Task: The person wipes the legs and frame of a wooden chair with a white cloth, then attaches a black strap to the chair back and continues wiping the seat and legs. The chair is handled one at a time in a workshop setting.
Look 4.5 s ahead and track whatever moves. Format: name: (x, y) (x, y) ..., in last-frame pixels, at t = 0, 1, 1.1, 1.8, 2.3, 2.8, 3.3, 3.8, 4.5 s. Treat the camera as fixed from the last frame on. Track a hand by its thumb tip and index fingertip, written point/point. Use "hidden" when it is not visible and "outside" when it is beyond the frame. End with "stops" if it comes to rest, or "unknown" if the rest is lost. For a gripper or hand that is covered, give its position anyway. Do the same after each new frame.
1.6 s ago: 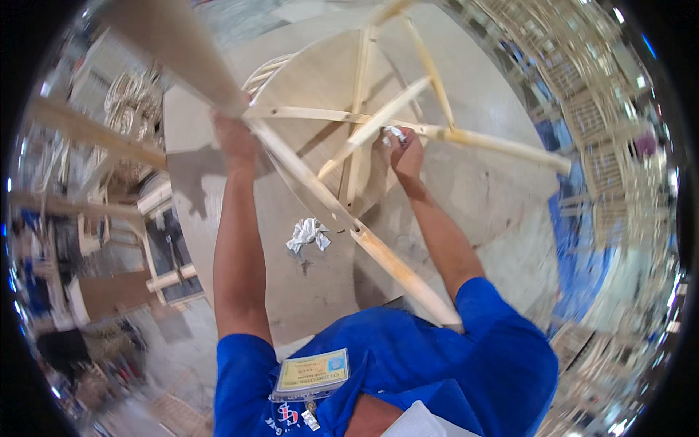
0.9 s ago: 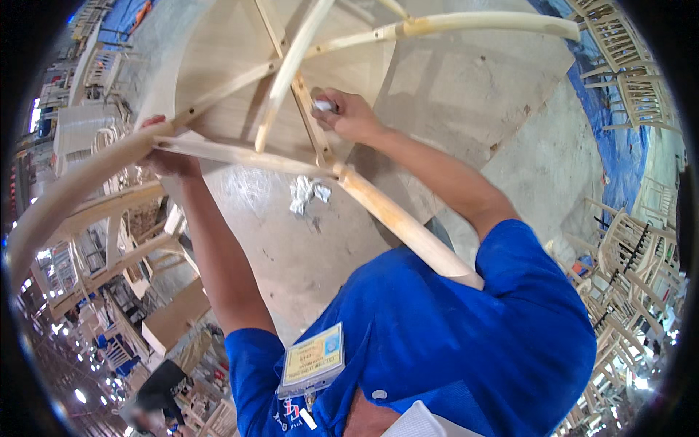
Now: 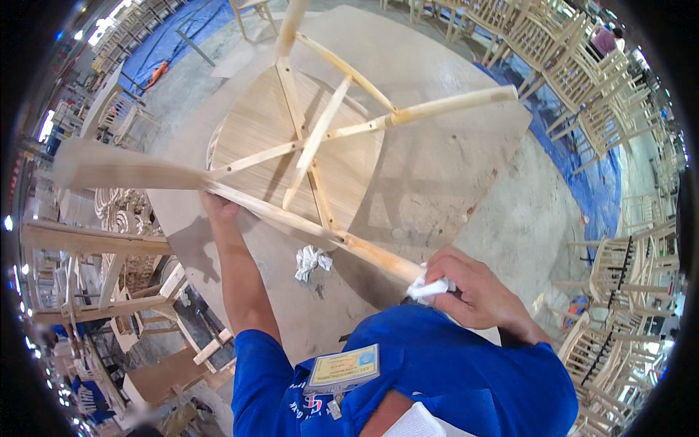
wooden spindle-back chair with black strap: (297, 147) (362, 42) (365, 46) (330, 72) (306, 41) (329, 0) outside outside outside
small white cloth: (428, 287) (523, 167) (573, 115) (527, 43) (453, 104) (443, 50) (440, 186) (436, 189) (294, 271)
left hand: (198, 177)/(213, 167) (248, 27)/(237, 26) (264, 40)/(252, 36) (223, 87)/(208, 89) (258, 64)/(228, 51) (301, 44)/(273, 40) (300, 13)/(279, 12) (386, 280)/(390, 290) (391, 383)/(395, 383)
right hand: (435, 291)/(436, 277) (526, 165)/(524, 168) (571, 120)/(572, 121) (524, 44)/(529, 50) (454, 97)/(454, 105) (433, 51)/(436, 48) (430, 185)/(435, 184) (430, 182)/(434, 181) (295, 261)/(286, 248)

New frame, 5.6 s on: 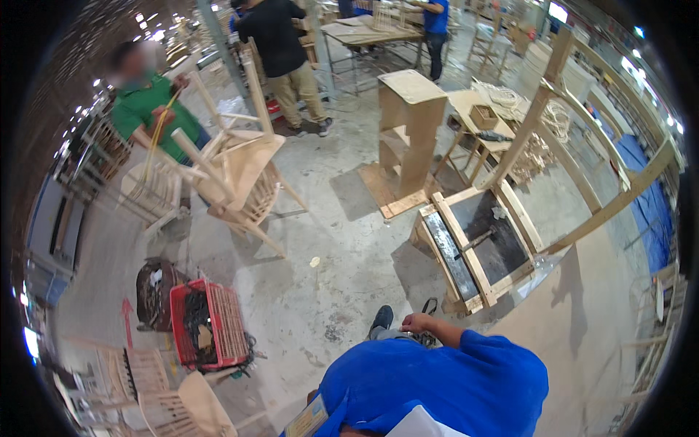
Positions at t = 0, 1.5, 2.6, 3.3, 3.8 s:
left hand: (325, 374)/(327, 384) (331, 269)/(327, 273) (357, 281)/(351, 285) (367, 277)/(361, 283) (348, 286)/(344, 293)
right hand: (398, 330)/(403, 325) (422, 319)/(421, 326) (430, 322)/(430, 331) (432, 326)/(431, 334) (448, 316)/(448, 325)

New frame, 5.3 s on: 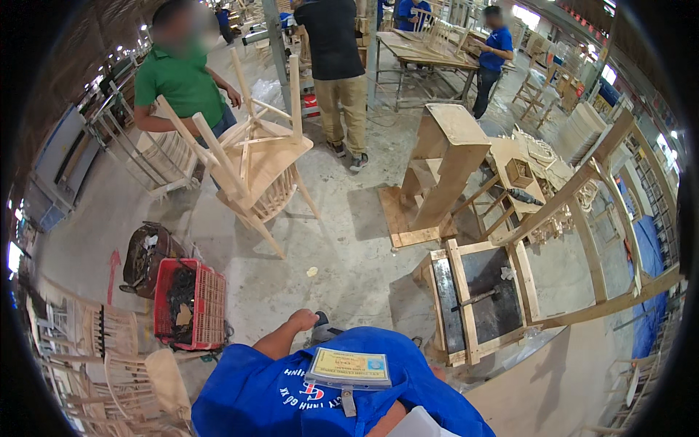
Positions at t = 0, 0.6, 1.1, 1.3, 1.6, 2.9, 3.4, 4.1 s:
wooden spindle-back chair: (260, 162) (260, 162) (260, 162) (260, 162) (260, 162) (198, 123) (205, 119) (181, 122)
left hand: (320, 318)/(314, 324) (285, 307)/(282, 315) (237, 264)/(237, 274) (222, 246)/(226, 257) (214, 246)/(221, 253) (213, 168)/(228, 166) (220, 170)/(235, 169) (229, 168)/(244, 172)
right hand: (419, 363)/(416, 369) (401, 332)/(405, 334) (364, 269)/(371, 276) (332, 238)/(341, 242) (311, 207)/(321, 210) (211, 174)/(223, 171) (209, 172)/(221, 178) (190, 141)/(203, 154)

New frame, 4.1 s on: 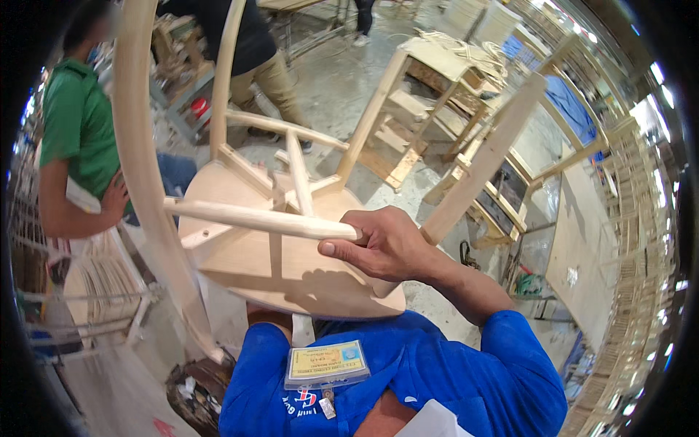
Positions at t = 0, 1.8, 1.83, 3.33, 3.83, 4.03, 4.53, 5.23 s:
wooden spindle-back chair: (284, 240) (512, 184) (512, 185) (530, 165) (528, 163) (528, 163) (527, 164) (522, 165)
left hand: (257, 234)/(274, 223) (513, 128)/(506, 134) (511, 127)/(504, 131) (511, 131)/(507, 137) (509, 128)/(506, 136) (510, 131)/(506, 137) (511, 129)/(505, 134) (505, 131)/(495, 136)
right hand: (325, 254)/(350, 251) (557, 196)/(549, 204) (556, 193)/(548, 201) (560, 193)/(556, 205) (561, 191)/(555, 201) (561, 193)/(556, 203) stops

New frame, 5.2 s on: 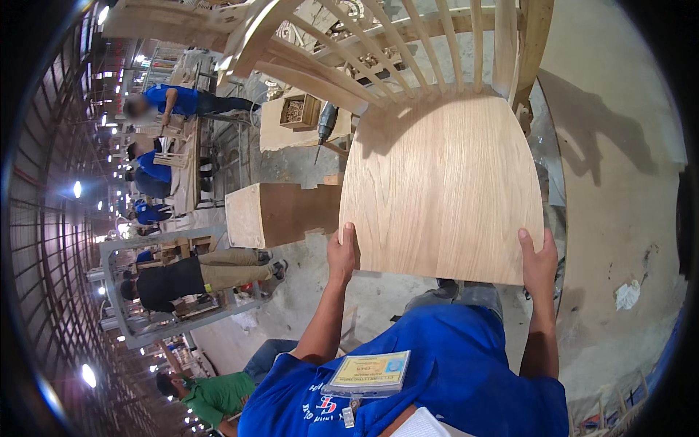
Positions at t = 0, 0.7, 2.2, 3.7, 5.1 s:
wooden spindle-back chair: (442, 188) (445, 184) (616, 413) (593, 412) (456, 406)
left hand: (350, 222)/(356, 227) (355, 220)/(363, 222) outside/(448, 409) (558, 385)/(564, 347) (482, 404)/(472, 388)
right hand: (524, 230)/(530, 229) (515, 136)/(514, 133) unknown

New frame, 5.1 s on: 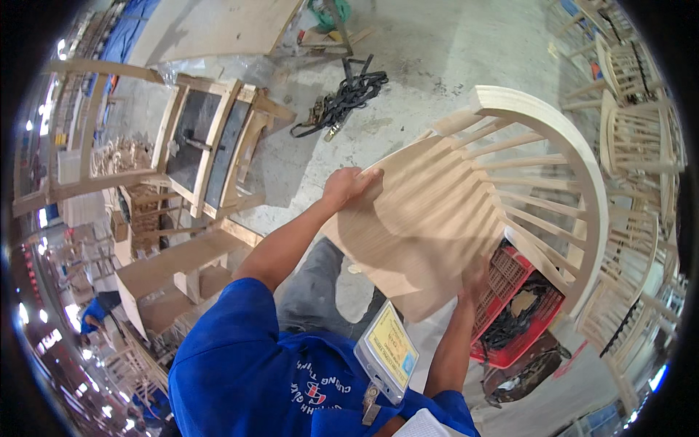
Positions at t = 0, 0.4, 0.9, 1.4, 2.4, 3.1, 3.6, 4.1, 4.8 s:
wooden spindle-back chair: (417, 224) (392, 180) (394, 175) (402, 178) stops
black ratchet strap: (341, 111) (341, 111) (337, 109) (321, 123) (495, 78) (506, 86) (469, 109) (451, 36) (390, 123)
left hand: (374, 166)/(356, 181) (352, 140)/(348, 159) (341, 126)/(330, 122) (312, 170)/(316, 171) (471, 91)/(458, 74) (352, 21)/(336, 23) (344, 96)/(342, 110) (421, 26)/(420, 15) (401, 152)/(397, 159)
right hand: (486, 250)/(474, 242) (414, 171)/(432, 164) (373, 140)/(403, 128) (354, 150)/(366, 126) (497, 122)/(504, 83) (521, 110)/(533, 118) (523, 135)/(523, 143) (473, 59)/(474, 59) (446, 208)/(453, 198)

